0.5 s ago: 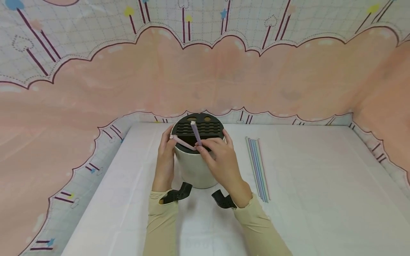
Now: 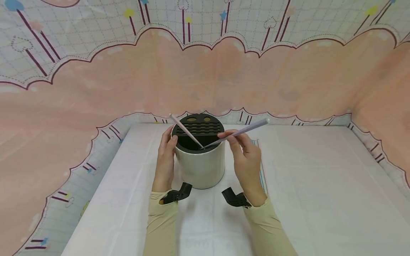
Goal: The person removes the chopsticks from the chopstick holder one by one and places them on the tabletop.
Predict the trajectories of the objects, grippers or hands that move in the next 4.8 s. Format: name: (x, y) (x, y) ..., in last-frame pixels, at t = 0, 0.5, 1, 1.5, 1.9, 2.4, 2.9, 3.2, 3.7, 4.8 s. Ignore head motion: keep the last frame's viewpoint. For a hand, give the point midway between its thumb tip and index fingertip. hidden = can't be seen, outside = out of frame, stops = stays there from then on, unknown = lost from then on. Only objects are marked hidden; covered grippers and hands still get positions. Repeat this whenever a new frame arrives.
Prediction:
purple chopstick: (232, 136) (279, 134) (278, 142) (270, 150) (270, 154) (268, 165) (264, 169) stops
pink chopstick: (192, 136) (192, 136) (192, 136) (192, 136) (192, 136) (192, 136) (192, 136) (192, 136) (192, 136) (189, 148)
right hand: (223, 134) (277, 131) (276, 136) (266, 145) (264, 152) (263, 159) (262, 160) (257, 147) (221, 140) (185, 153)

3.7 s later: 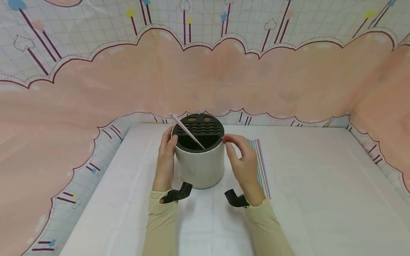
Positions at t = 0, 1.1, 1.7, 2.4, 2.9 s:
pink chopstick: (192, 136) (190, 143) (235, 132) (275, 151) (272, 169)
right hand: (222, 140) (186, 152) (229, 135) (272, 143) (263, 158)

